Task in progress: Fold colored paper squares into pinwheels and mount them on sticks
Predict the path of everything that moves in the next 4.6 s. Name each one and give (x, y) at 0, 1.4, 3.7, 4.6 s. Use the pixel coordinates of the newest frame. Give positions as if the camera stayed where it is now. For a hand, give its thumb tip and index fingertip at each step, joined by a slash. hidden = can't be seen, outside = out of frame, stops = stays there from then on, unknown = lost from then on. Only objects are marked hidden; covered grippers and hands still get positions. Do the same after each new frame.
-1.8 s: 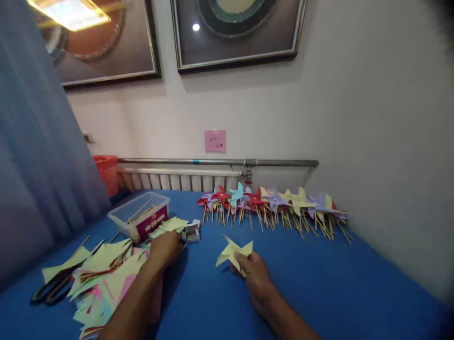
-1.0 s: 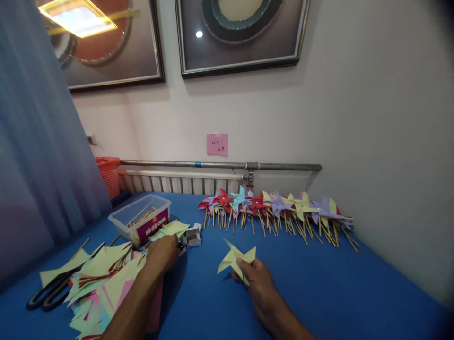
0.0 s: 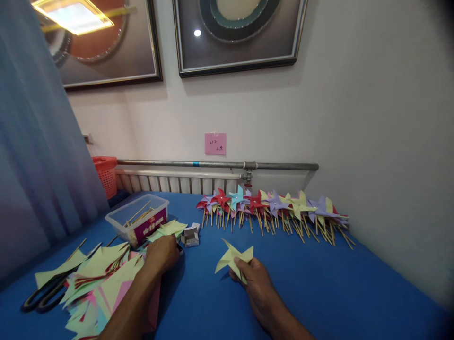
left hand: (173, 248)/(174, 250) (199, 267)/(204, 270) (223, 262)/(227, 266) (225, 260)/(227, 264)

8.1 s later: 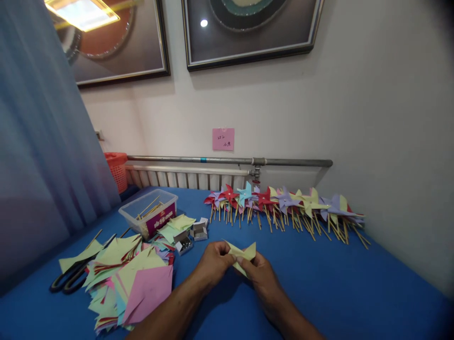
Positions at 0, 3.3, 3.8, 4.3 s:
left hand: (237, 257)/(231, 260) (158, 210)/(155, 210) unknown

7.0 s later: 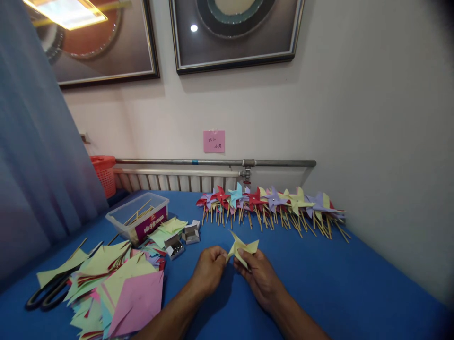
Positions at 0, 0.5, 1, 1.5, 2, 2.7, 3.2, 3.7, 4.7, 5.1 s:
pale yellow paper pinwheel: (242, 248) (242, 249) (242, 248) (243, 249) (243, 249) (242, 248) (242, 249) (243, 248) (220, 230) (225, 229)
left hand: (228, 255)/(225, 263) (229, 256)/(225, 264) (226, 257)/(227, 266) (226, 258)/(228, 267) (227, 259)/(230, 267) (229, 258)/(229, 268) (229, 259)/(229, 268) (235, 259)/(230, 269) (229, 247)/(221, 254) (230, 251)/(225, 253)
right hand: (235, 248)/(239, 247) (236, 248)/(239, 246) (237, 247)/(240, 247) (237, 247)/(240, 246) (237, 247)/(240, 245) (237, 247)/(240, 244) (237, 248)/(240, 245) (239, 246)/(243, 245) (226, 262)/(227, 268) (227, 261)/(229, 271)

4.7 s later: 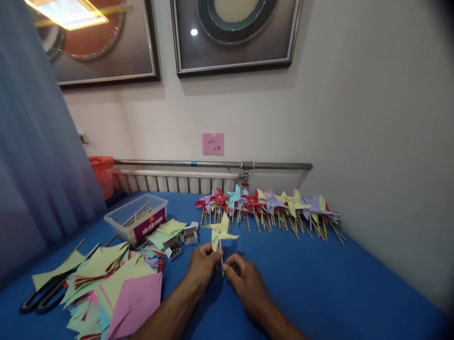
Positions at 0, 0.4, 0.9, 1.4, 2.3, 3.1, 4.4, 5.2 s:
pale yellow paper pinwheel: (219, 231) (224, 231) (222, 232) (221, 233) (220, 229) (223, 228) (228, 197) (228, 197)
thin wooden stick: (221, 257) (226, 253) (225, 254) (224, 255) (223, 250) (223, 247) hidden hidden
left hand: (228, 248)/(220, 256) (229, 252)/(224, 254) (221, 245)/(216, 254) (229, 250)/(223, 256) (230, 253)/(223, 260) (224, 256)/(223, 261) (222, 246)/(224, 252) (209, 246)/(210, 249)

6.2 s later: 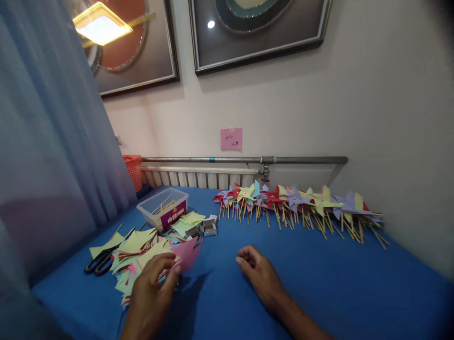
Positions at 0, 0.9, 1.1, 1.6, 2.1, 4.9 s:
pink slit paper square: (184, 255) (252, 248) (249, 247) (248, 246) (250, 248) (256, 252)
left hand: (178, 263)/(178, 270) (243, 237)/(239, 232) (243, 235)/(238, 237) (242, 235)/(236, 242) (244, 236)/(236, 241) (242, 241)/(247, 243)
right hand: (236, 256)/(237, 258) (253, 240)/(248, 239) (254, 240)/(247, 240) (254, 240)/(247, 240) (255, 241)/(243, 240) unknown

